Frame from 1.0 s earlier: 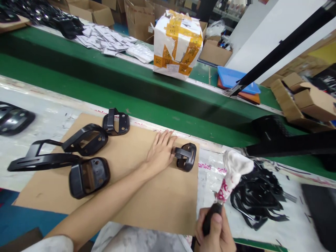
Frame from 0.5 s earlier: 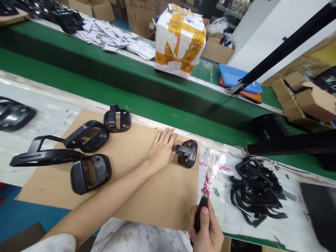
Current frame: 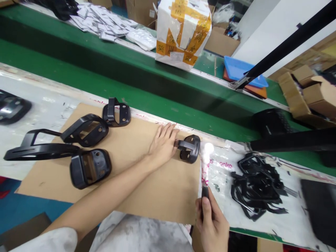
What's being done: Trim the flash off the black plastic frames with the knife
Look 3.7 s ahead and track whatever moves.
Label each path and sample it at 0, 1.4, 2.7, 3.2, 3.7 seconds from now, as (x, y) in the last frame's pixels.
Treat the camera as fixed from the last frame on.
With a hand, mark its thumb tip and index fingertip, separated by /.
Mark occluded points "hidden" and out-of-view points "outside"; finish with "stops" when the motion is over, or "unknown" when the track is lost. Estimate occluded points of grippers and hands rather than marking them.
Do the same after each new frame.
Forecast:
black plastic frame with rounded base: (188, 148) (174, 149) (173, 146) (186, 170) (189, 176)
white-wrapped mallet with black handle: hidden (198, 173) (199, 172) (236, 166) (223, 155)
left hand: (175, 141)/(178, 130) (190, 140)/(193, 148) (187, 151)/(186, 158) (191, 179)/(179, 180) (190, 177)/(175, 182)

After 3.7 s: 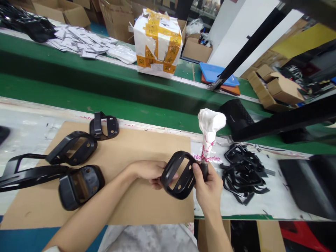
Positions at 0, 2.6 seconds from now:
black plastic frame with rounded base: (180, 175) (177, 158)
white-wrapped mallet with black handle: (206, 150) (193, 177)
left hand: (180, 175)/(168, 183) (169, 157)/(167, 160)
right hand: (193, 164)/(193, 172) (196, 196)/(194, 185)

